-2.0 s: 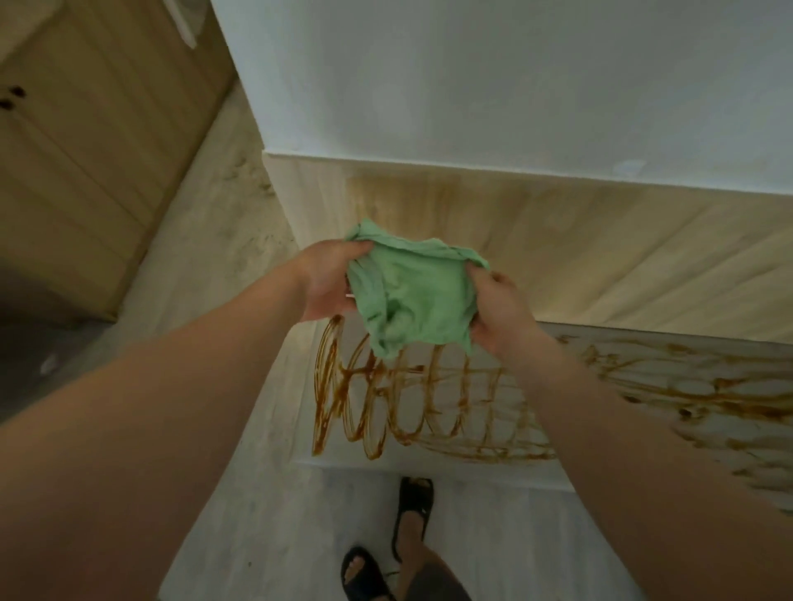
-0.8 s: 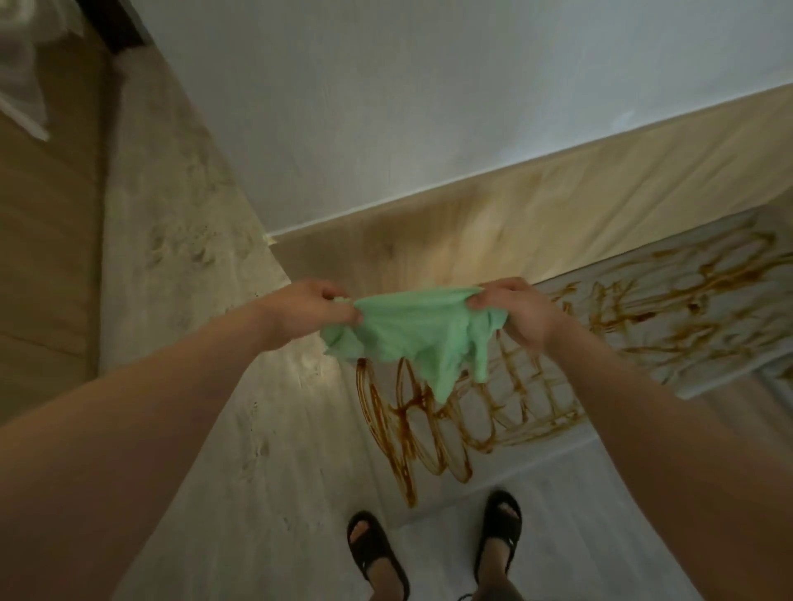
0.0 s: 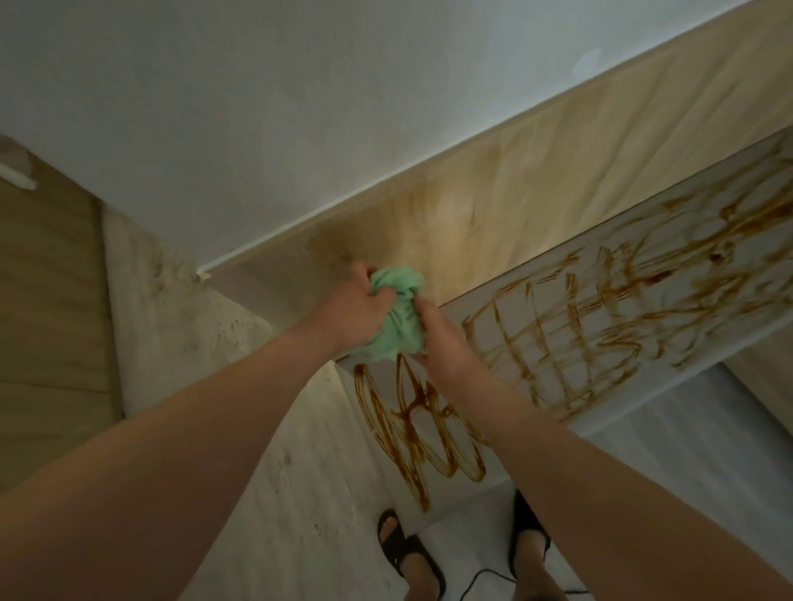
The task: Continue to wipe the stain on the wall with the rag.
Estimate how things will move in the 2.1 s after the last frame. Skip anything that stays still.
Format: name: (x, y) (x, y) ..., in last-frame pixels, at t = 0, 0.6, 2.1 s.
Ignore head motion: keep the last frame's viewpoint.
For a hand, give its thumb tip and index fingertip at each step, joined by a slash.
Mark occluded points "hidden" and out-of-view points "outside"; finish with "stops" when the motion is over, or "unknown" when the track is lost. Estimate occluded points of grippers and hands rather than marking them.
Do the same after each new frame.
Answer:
green rag: (396, 315) (396, 226) (353, 305)
left hand: (395, 283)/(386, 276) (257, 279)/(281, 287) (272, 300)/(260, 332)
right hand: (418, 301)/(393, 304) (378, 210)/(404, 208) (365, 301)/(369, 306)

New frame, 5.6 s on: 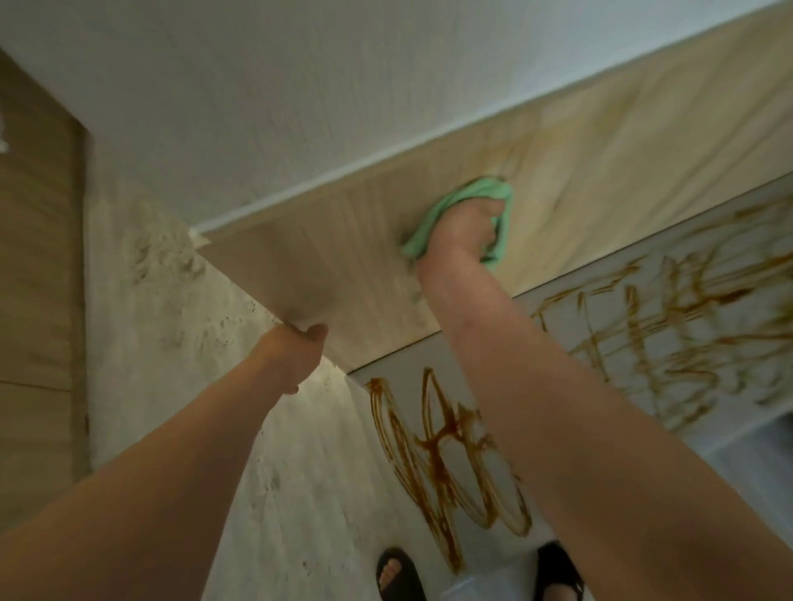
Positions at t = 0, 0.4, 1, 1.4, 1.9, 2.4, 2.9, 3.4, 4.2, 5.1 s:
green rag: hidden (522, 166) (508, 272) (582, 319) (586, 370) (560, 362) (527, 363) (512, 340) (531, 190) (534, 260)
left hand: (322, 324)/(307, 335) (363, 245)/(340, 276) (433, 249)/(437, 283) (574, 303)/(584, 302) (547, 353)/(590, 344) (485, 309)/(462, 313) (517, 299)/(527, 315) (506, 314)/(527, 318) (403, 266)/(410, 227) (424, 295)/(443, 265)

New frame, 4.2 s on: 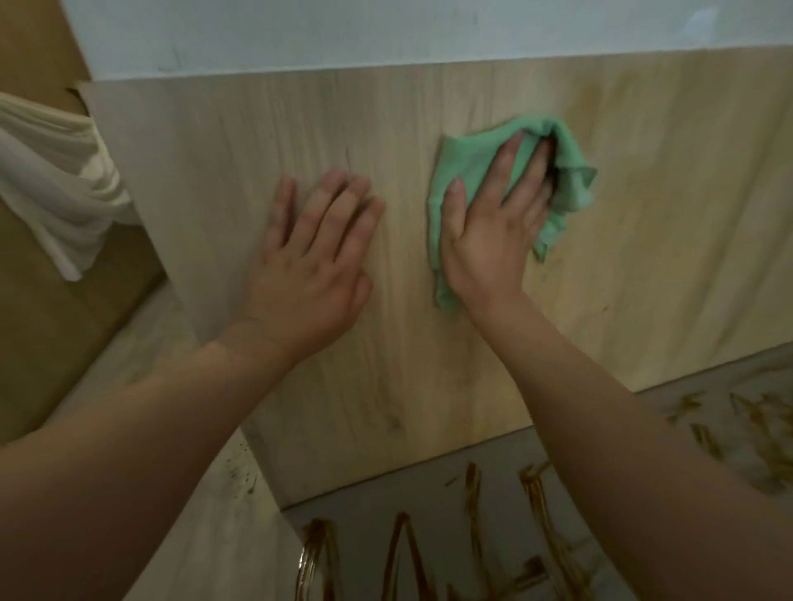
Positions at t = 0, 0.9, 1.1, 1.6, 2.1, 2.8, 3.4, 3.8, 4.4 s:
green rag: (506, 188) (539, 334) (440, 385) (440, 430) (391, 436) (419, 389) (605, 188) (611, 192) (612, 176)
left hand: (354, 259)/(361, 193) (386, 333)/(411, 288) (405, 340)/(424, 302) (413, 345)/(441, 309) (415, 345)/(441, 311) (396, 288)/(421, 242) (463, 166)/(483, 115) (476, 189)/(485, 128) (492, 173)/(493, 133)
right hand: (460, 181)/(517, 144) (521, 317)/(560, 316) (406, 378)/(454, 359) (439, 419)/(466, 435) (396, 431)/(417, 442) (375, 381)/(431, 360) (579, 158)/(639, 156) (599, 156)/(656, 160) (583, 133)/(654, 140)

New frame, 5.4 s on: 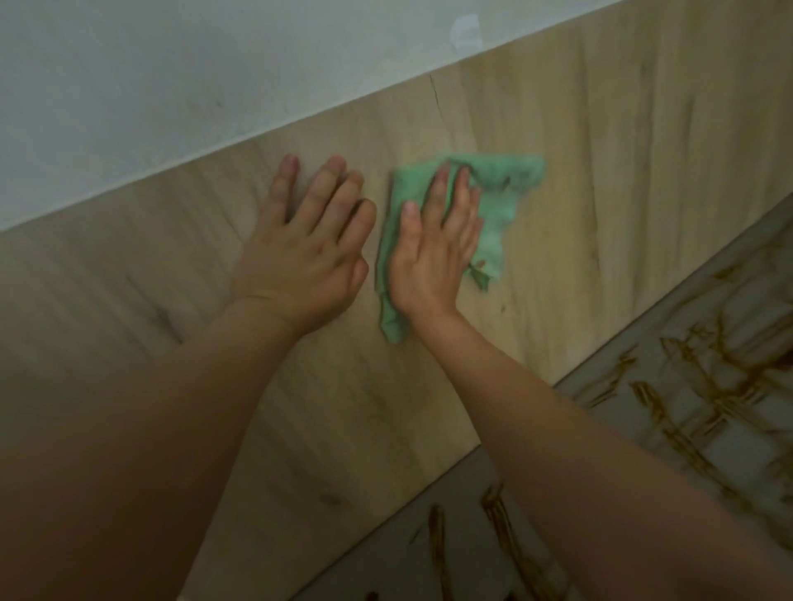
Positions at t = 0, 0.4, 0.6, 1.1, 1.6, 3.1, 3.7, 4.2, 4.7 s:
green rag: (454, 223) (437, 339) (421, 190) (481, 404) (533, 292) (560, 357) (519, 285) (432, 293) (404, 332)
left hand: (354, 241)/(352, 192) (351, 242)/(347, 193) (337, 228)/(337, 208) (410, 271)/(413, 230) (411, 272)/(412, 227) (415, 271)/(412, 229) (410, 271)/(406, 228) (308, 265)/(312, 217) (185, 338)/(177, 265)
right hand: (417, 203)/(453, 170) (413, 317)/(443, 284) (366, 192)/(394, 141) (474, 387)/(498, 380) (537, 263)/(565, 265) (565, 338)/(585, 337) (499, 267)/(529, 243) (401, 268)/(449, 253) (363, 329)/(400, 284)

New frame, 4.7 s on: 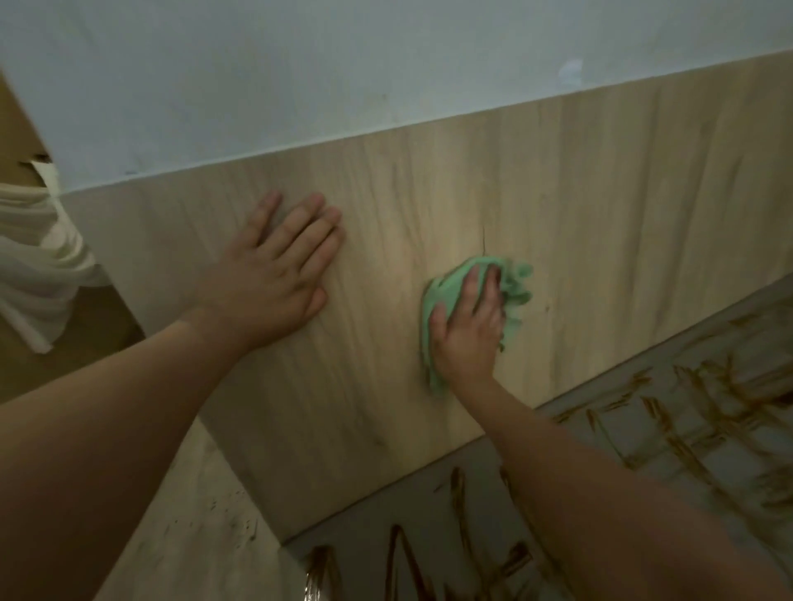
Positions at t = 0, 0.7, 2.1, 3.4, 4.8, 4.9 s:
green rag: (471, 307) (493, 381) (574, 361) (660, 203) (676, 166) (716, 118)
left hand: (320, 272)/(329, 214) (350, 305)/(362, 263) (562, 307)/(592, 328) (548, 48)/(545, 62) (711, 83)/(733, 46) (712, 84)/(731, 52)
right hand: (439, 299)/(473, 269) (495, 355)/(521, 367) (627, 354)/(569, 363) (725, 178)/(653, 187) (650, 151)/(669, 157) (693, 109)/(712, 110)

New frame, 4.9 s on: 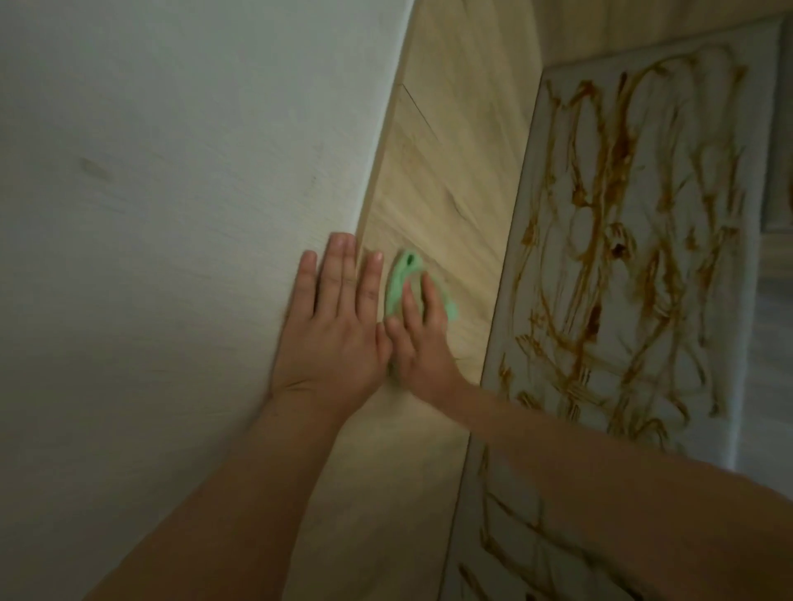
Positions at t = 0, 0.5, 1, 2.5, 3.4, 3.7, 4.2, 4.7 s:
green rag: (414, 297) (402, 285) (437, 336) (447, 271) (476, 369) (465, 363) (460, 272) (446, 288)
left hand: (387, 314)/(367, 241) (390, 326)/(364, 280) (387, 324)/(376, 251) (390, 327)/(380, 254) (392, 327)/(382, 254) (393, 326)/(384, 253) (391, 326)/(379, 252) (382, 315)/(376, 244)
right hand: (387, 314)/(399, 269) (388, 314)/(375, 281) (428, 321)/(447, 305) (437, 256)/(456, 242) (476, 353)/(482, 350) (471, 349)/(469, 351) (454, 268)/(467, 252) (446, 268)/(460, 255)

